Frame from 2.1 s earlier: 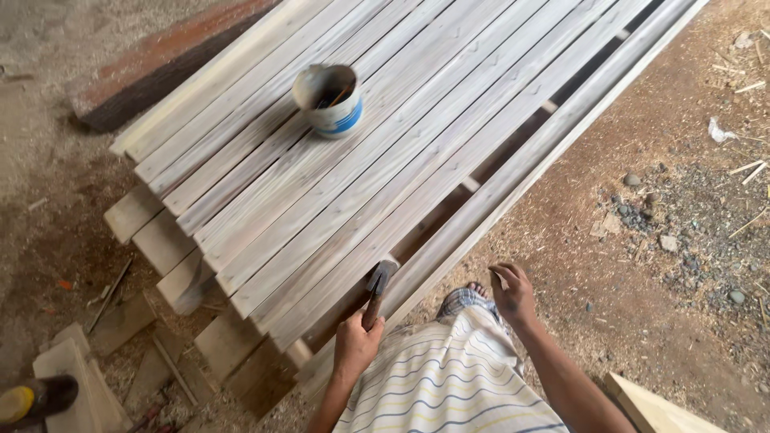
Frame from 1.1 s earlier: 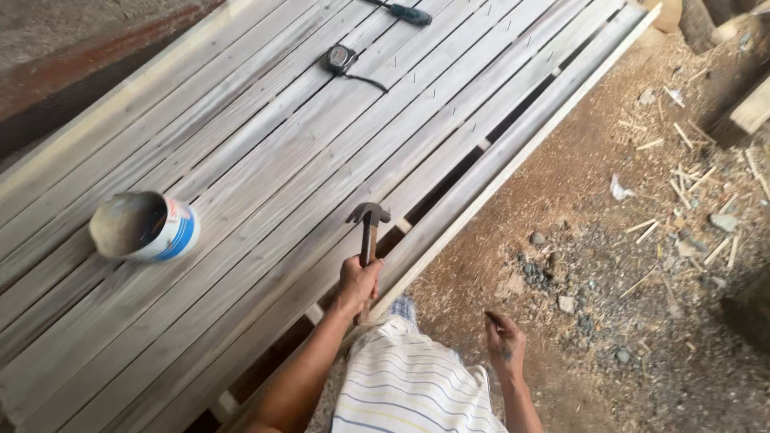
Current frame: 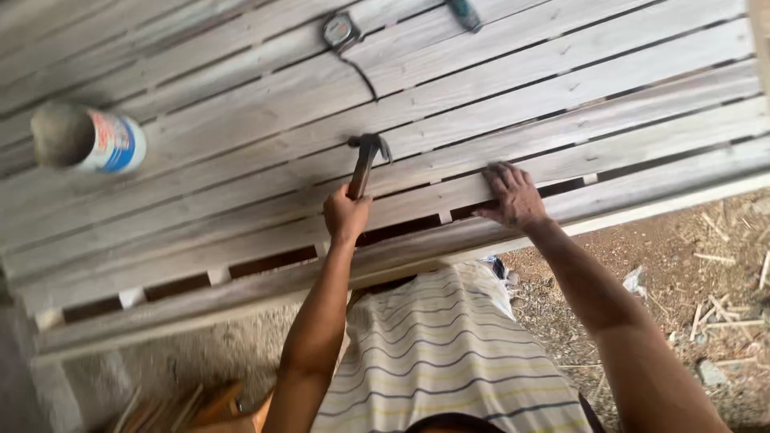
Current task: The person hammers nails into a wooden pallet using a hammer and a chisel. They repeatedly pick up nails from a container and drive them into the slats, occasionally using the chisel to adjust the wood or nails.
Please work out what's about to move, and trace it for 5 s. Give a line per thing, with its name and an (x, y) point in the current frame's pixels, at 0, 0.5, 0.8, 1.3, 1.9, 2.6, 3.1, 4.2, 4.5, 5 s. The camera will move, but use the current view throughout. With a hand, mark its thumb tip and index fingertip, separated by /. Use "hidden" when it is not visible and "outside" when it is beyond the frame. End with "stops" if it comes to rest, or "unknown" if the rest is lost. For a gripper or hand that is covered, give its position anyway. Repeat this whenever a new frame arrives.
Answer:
claw hammer with wooden handle: (362, 168) (342, 85) (321, 34) (299, 15) stops
metal tape measure with strap: (340, 31) (340, 31) outside outside stops
pale wooden slat: (318, 229) (318, 229) (318, 229) (344, 226) (317, 243) (314, 244) (315, 241) (312, 231) stops
pale wooden slat with dark streaks: (310, 204) (310, 204) (310, 204) (310, 204) (310, 204) (310, 204) (310, 204) (308, 207) (304, 208) (311, 184)
pale wooden slat: (303, 176) (303, 176) (303, 176) (303, 176) (303, 176) (303, 176) (303, 176) (303, 176) (303, 176) (279, 171)
left hand: (370, 195)/(359, 191) (343, 103)/(331, 95) (321, 39)/(300, 14) (384, 219)/(358, 199) (394, 233)/(355, 208) (397, 230)/(358, 208) (398, 228)/(361, 204) (389, 197)/(348, 179) (379, 188)/(339, 171) (376, 161)/(338, 141)
right hand: (473, 215)/(483, 163) (467, 210)/(477, 164) (468, 213)/(479, 169) (462, 224)/(474, 174) (464, 220)/(477, 171) (463, 220)/(478, 175) (474, 219)/(486, 174) (465, 178)/(484, 135) (461, 176)/(475, 134) (448, 145)/(470, 95)

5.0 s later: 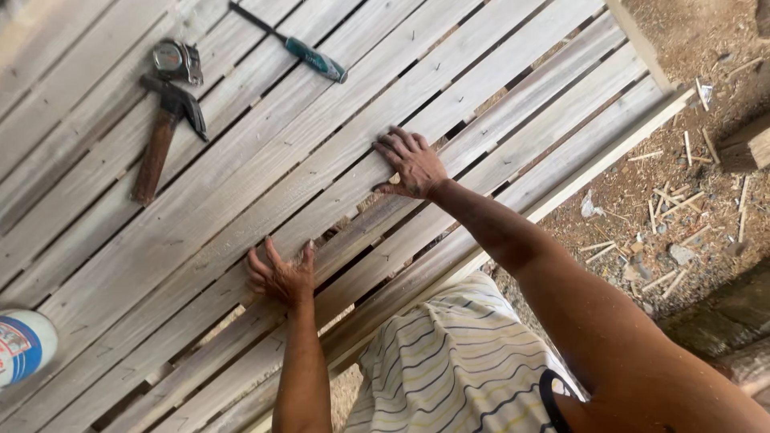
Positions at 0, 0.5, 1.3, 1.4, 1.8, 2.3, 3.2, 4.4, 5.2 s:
claw hammer with wooden handle: (162, 132) (162, 132) (162, 132) (162, 132) (162, 132) (162, 132) (162, 132) (164, 128) (248, 248)
chisel with teal handle: (296, 48) (296, 48) (296, 48) (296, 48) (296, 48) (296, 48) (296, 48) (296, 48) (320, 159)
pale wooden slat: (217, 301) (228, 297) (233, 281) stops
pale wooden slat: (190, 272) (190, 272) (198, 259) (199, 261) (201, 265) (207, 256) stops
pale wooden slat: (165, 244) (165, 244) (165, 244) (165, 244) (165, 244) (188, 236) (188, 228) (178, 234) (178, 234)
left hand: (311, 238)/(265, 233) (313, 242)/(267, 239) (293, 216)/(243, 214) (293, 216)/(245, 214) (294, 217)/(248, 217) (273, 195)/(222, 189) (253, 173)/(231, 185) (196, 135)/(146, 128) (267, 247)/(270, 259)
right hand: (373, 196)/(373, 140) (376, 195)/(378, 148) (358, 169)/(358, 115) (357, 167)/(358, 117) (357, 166)/(360, 118) (342, 146)/(340, 94) (329, 141)/(334, 88) (327, 95)/(335, 52) (348, 189)/(352, 174)

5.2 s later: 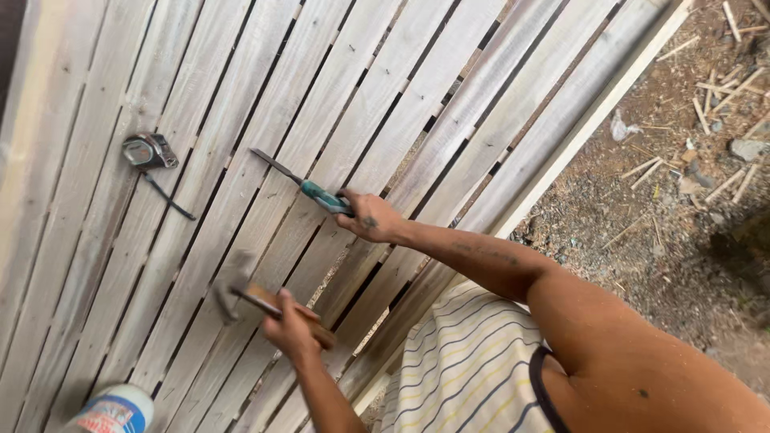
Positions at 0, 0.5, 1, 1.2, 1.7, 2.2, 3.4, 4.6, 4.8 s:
claw hammer with wooden handle: (265, 303) (362, 289) (391, 251) (410, 240) (421, 248) (418, 248) (368, 177) (322, 78) (348, 90)
chisel with teal handle: (309, 189) (402, 172) (462, 56) (414, 4) outside outside (413, 20) (415, 34) (402, 25)
left hand: (283, 293)/(290, 302) (382, 290)/(382, 306) (413, 249)/(421, 270) (432, 241)/(436, 258) (442, 248)/(446, 264) (438, 251)/(439, 261) (397, 176)/(400, 192) (351, 85)/(343, 88) (372, 103)/(367, 117)
right hand: (338, 219)/(340, 200) (431, 188)/(430, 174) outside/(471, 10) outside outside outside (377, 20)/outside (376, 22)/(377, 5) (362, 9)/outside

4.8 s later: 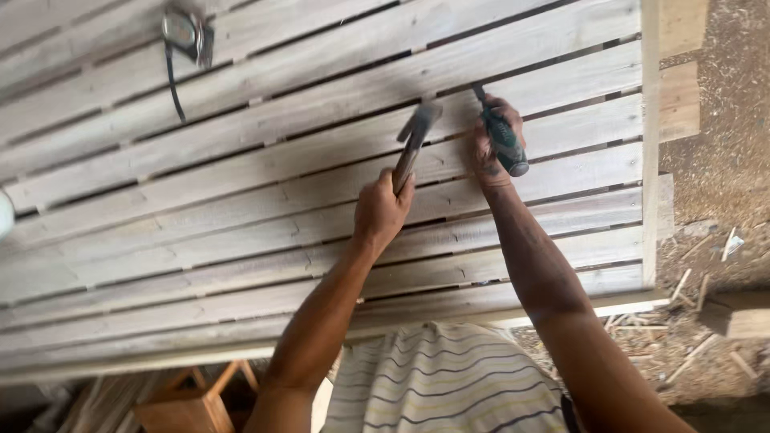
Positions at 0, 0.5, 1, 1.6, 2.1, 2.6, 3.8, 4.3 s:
claw hammer with wooden handle: (409, 154) (394, 203) (415, 158) (387, 200) (387, 199) (387, 202) (427, 194) (417, 229)
chisel with teal handle: (496, 124) (498, 126) (498, 120) (570, 130) (557, 139) (543, 135) (543, 131) (592, 208)
left hand: (418, 178)/(405, 181) (409, 204)/(406, 197) (415, 184)/(401, 184) (388, 223)/(378, 230) (388, 221)/(377, 227) (388, 222)/(379, 229) (429, 228)/(418, 228) (414, 242)/(412, 231)
right hand: (476, 105)/(493, 95) (478, 106)/(492, 92) (485, 114)/(501, 95) (550, 136)/(569, 122) (548, 117)/(551, 119) (563, 114)/(564, 126) (559, 118)/(557, 136) (679, 193)/(666, 216)

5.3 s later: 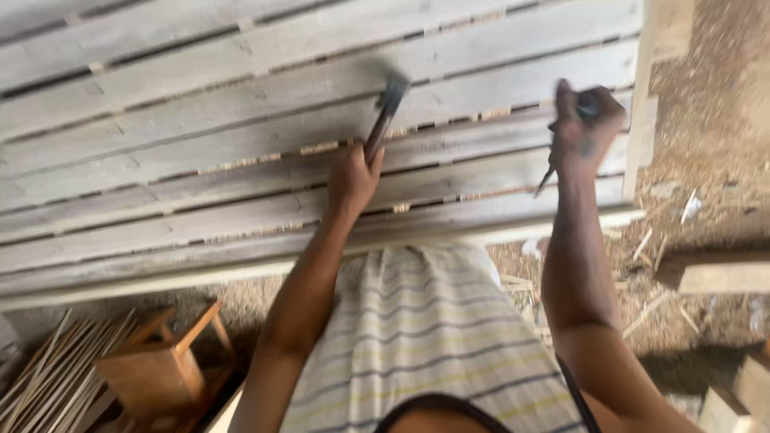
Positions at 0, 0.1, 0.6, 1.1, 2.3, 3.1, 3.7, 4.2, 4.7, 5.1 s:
claw hammer with wooden handle: (381, 123) (376, 132) (376, 136) (376, 139) (407, 159) (414, 140) (408, 138) (408, 185) (410, 192) (418, 173)
chisel with teal handle: (565, 144) (594, 110) (548, 64) (544, 60) (527, 72) (579, 133) (535, 131) (529, 132) (527, 130) (553, 166)
left hand: (382, 148)/(370, 157) (376, 159)/(364, 165) (377, 161)/(366, 169) (376, 165)/(364, 172) (411, 184)/(406, 174) (409, 171)/(397, 167) (399, 165)/(386, 168) (405, 227)/(399, 212) (393, 201)/(399, 206) (414, 201)/(399, 201)
right hand: (564, 85)/(564, 108) (632, 68)/(616, 98) (623, 16)/(598, 47) (593, 15)/(577, 43) (541, 59)/(543, 75) (659, 114)/(646, 133) (570, 113)/(560, 128) (546, 125)/(541, 138) (540, 118)/(537, 132) (598, 161)/(586, 177)

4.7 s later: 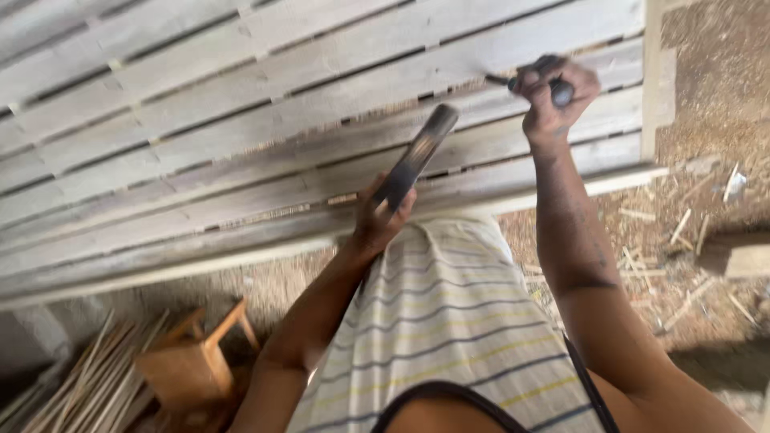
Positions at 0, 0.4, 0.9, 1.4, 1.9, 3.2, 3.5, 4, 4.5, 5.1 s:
claw hammer with wooden handle: (410, 165) (417, 144) (417, 145) (412, 144) (406, 160) (432, 185) (411, 148) (386, 157) (218, 168) (231, 189)
chisel with teal handle: (521, 84) (551, 118) (540, 133) (515, 141) (514, 139) (538, 133) (563, 141) (464, 318) (294, 349) (375, 121)
left hand: (394, 175)/(400, 179) (415, 173)/(401, 175) (409, 176)/(401, 175) (404, 177)/(393, 175) (407, 194)/(395, 197) (410, 206)/(396, 198) (407, 184)/(390, 185) (375, 186)/(364, 186) (232, 183)/(231, 203) (243, 200)/(244, 224)
right hand: (532, 69)/(532, 86) (596, 107)/(587, 127) (578, 108)/(567, 126) (527, 134)/(523, 149) (514, 139)/(521, 152) (572, 122)/(561, 133) (616, 126)/(606, 145) (484, 383)/(491, 386) (306, 399)/(316, 395) (325, 106)/(341, 100)

